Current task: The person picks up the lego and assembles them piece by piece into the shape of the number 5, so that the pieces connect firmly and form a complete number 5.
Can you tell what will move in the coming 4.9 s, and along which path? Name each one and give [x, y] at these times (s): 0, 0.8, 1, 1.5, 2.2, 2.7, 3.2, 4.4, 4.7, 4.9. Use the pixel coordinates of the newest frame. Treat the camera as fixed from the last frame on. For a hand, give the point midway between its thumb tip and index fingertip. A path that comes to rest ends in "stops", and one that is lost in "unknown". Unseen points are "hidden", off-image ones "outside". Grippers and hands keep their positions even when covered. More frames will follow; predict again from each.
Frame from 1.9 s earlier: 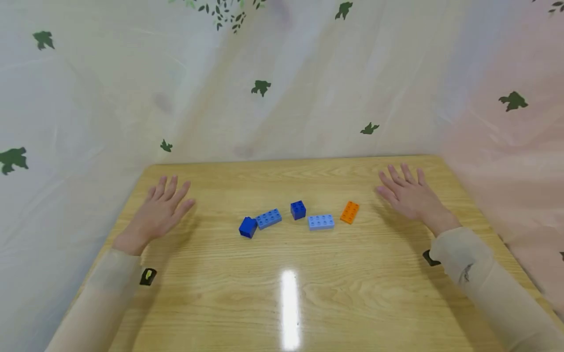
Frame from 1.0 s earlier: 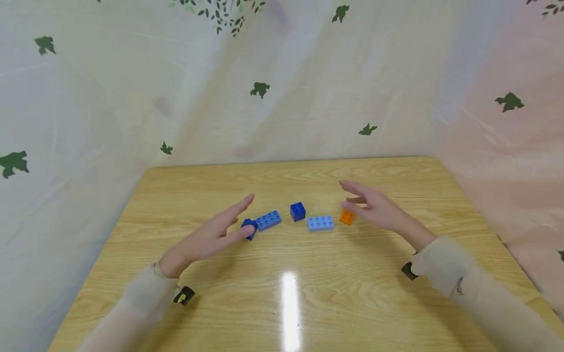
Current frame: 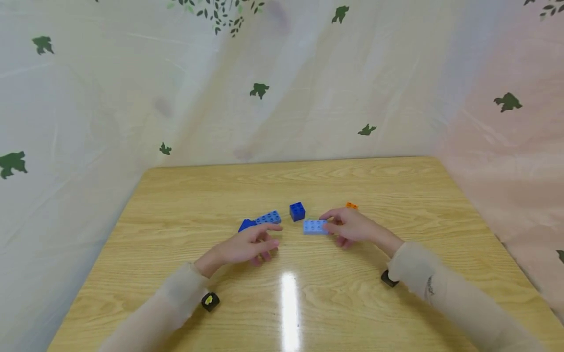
light blue flat lego plate: [316, 227] [295, 241] stops
right hand: [322, 224] [303, 238] [302, 239] [302, 239] [303, 241] [302, 239] [301, 204] [299, 217] stops

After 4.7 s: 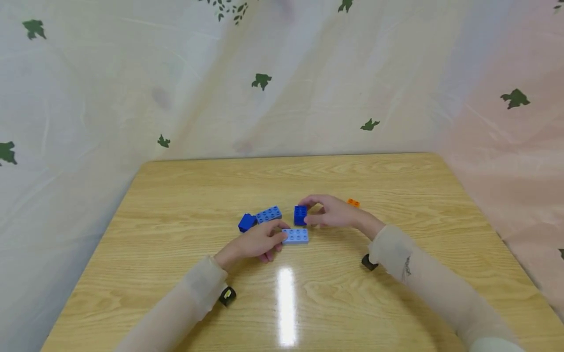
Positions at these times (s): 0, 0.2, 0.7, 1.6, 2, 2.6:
dark blue square lego brick: [300, 215] [302, 216] [302, 223] [303, 228] stops
right hand: [302, 214] [303, 214] [304, 221] [305, 227] stops

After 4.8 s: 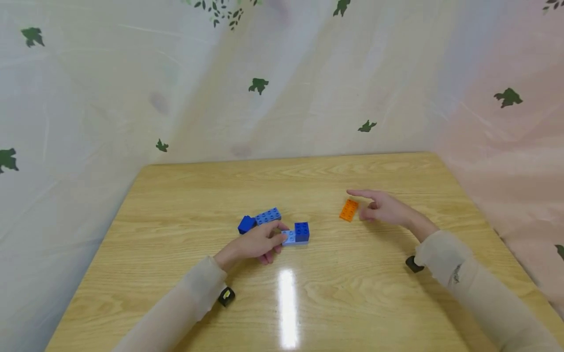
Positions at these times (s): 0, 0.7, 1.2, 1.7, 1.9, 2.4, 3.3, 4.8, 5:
orange flat lego plate: [349, 210] [344, 215] [338, 217] [336, 216] [337, 216] [328, 221] [295, 222] stops
right hand: [355, 202] [345, 212] [345, 214] [343, 216] [343, 216] [335, 220] [304, 223] [303, 228] [302, 228]

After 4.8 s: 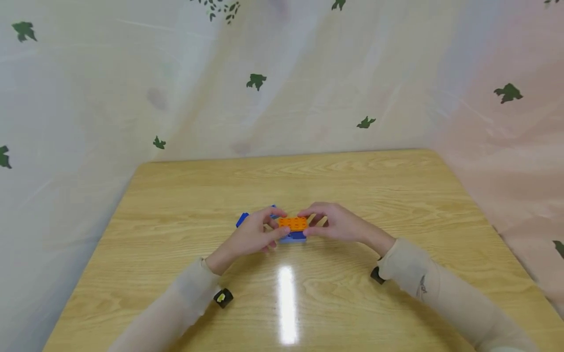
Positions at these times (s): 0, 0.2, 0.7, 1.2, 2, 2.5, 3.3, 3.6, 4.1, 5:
left hand: [290, 224] [289, 224] [290, 224] [289, 225] [290, 225] [289, 225] [268, 220] [254, 218] [252, 225] [254, 225]

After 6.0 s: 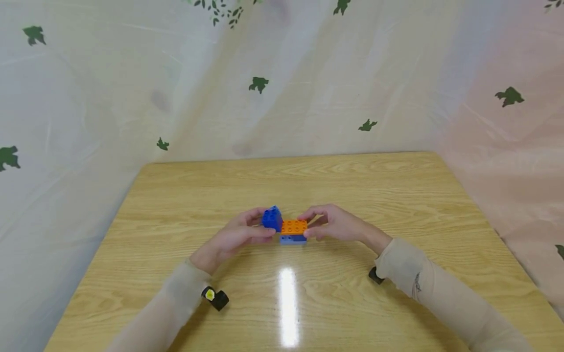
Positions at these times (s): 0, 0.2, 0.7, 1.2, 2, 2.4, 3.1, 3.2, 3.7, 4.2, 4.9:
dark blue square lego brick: [272, 220] [276, 220] [284, 221] [289, 223] [288, 222] stops
left hand: [276, 224] [280, 224] [286, 222] [292, 226] [288, 224] [288, 225] [289, 223] [289, 223] [288, 224] stops

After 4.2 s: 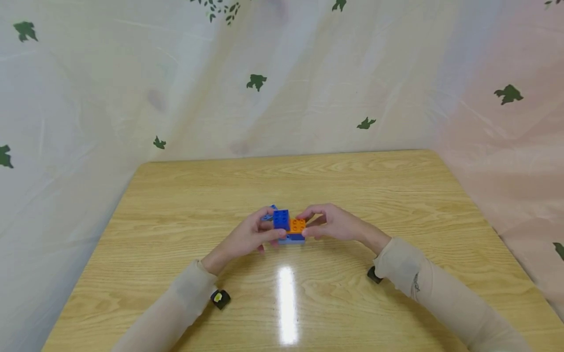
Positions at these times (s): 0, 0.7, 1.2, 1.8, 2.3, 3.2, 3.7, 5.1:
left hand: [284, 226] [287, 227] [289, 223] [289, 231] [290, 231] [288, 231] [267, 213] [269, 219]

